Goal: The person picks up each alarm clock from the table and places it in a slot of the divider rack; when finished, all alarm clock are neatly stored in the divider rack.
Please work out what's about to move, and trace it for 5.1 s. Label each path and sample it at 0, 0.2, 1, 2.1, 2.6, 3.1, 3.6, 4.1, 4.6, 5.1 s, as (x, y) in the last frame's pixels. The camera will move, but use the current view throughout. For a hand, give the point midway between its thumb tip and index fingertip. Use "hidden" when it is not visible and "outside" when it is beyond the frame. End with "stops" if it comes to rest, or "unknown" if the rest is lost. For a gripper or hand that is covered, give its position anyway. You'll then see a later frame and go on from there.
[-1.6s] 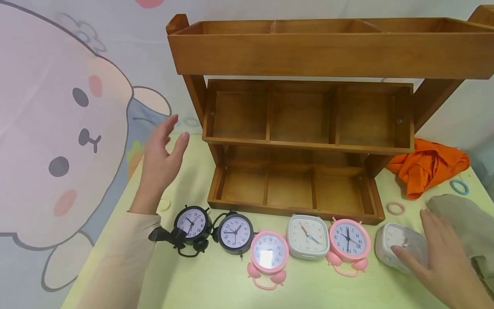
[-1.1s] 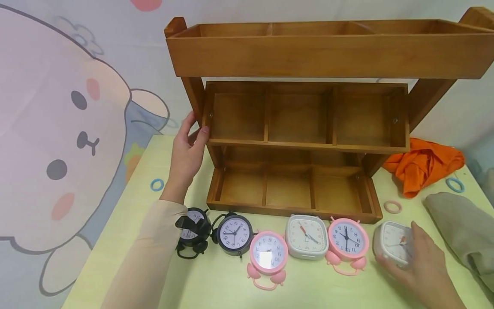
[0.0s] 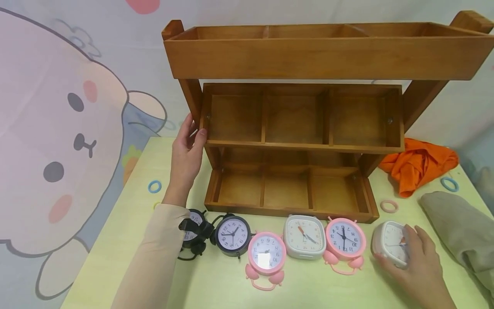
white square alarm clock: (394, 244) (395, 244) (394, 220) (330, 191) stops
pink twin-bell alarm clock: (345, 240) (345, 240) (345, 240) (345, 240) (345, 240) (345, 240) (345, 240) (345, 239) (345, 240) (351, 218)
right hand: (380, 234) (382, 235) (381, 214) (319, 187) (336, 187) (363, 220) (335, 232) (335, 229) (335, 230) (343, 211)

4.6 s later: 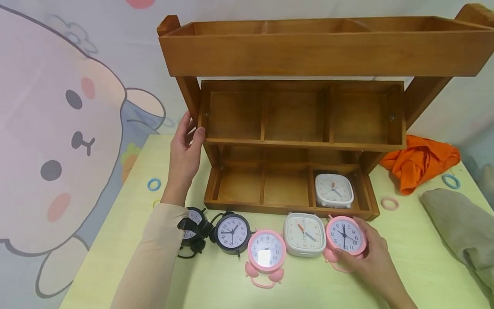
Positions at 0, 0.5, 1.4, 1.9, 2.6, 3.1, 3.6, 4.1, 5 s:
pink twin-bell alarm clock: (345, 238) (351, 217) (288, 170) (282, 184) stops
right hand: (335, 228) (343, 209) (281, 169) (275, 182) (300, 177) (317, 210) (306, 227) (301, 228) (301, 229)

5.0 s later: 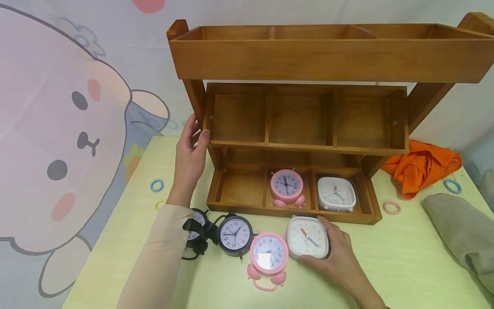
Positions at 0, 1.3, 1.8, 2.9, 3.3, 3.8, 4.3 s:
white square alarm clock: (307, 238) (306, 207) (264, 180) (242, 185) stops
right hand: (303, 231) (303, 202) (263, 177) (241, 183) (254, 176) (284, 202) (268, 242)

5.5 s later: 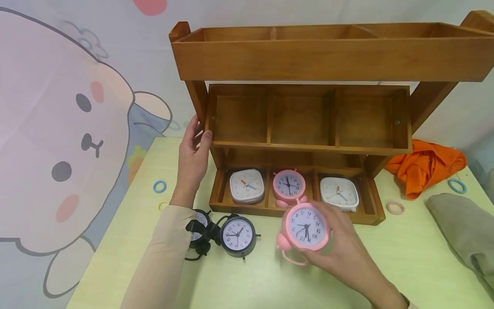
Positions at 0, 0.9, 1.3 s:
pink twin-bell alarm clock: (306, 228) (384, 110) (379, 107)
right hand: (300, 222) (373, 117) (369, 111)

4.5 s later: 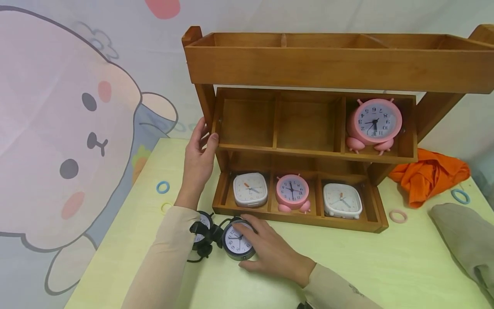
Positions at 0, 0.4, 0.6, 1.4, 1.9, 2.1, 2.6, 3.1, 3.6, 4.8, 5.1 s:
black twin-bell alarm clock: (239, 239) (240, 239) (240, 240) (292, 198) (315, 123) (311, 119) (310, 122) (310, 122) (309, 124) stops
right hand: (235, 238) (235, 238) (235, 238) (287, 201) (306, 134) (302, 130) (300, 139) (300, 133) (296, 126) (285, 154) (241, 199)

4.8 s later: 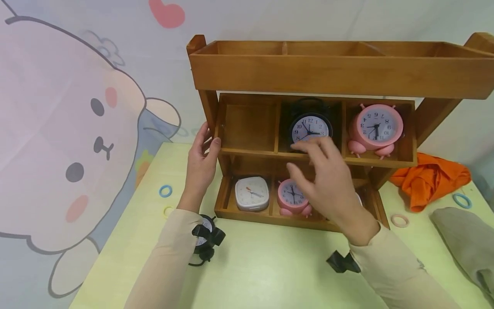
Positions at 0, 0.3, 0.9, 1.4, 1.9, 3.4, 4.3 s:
black twin-bell alarm clock: (201, 234) (201, 234) (202, 236) (201, 236) (203, 235) (264, 163) (245, 122)
right hand: (287, 158) (243, 202) (207, 230) (201, 230) (202, 229) (267, 165) (245, 123)

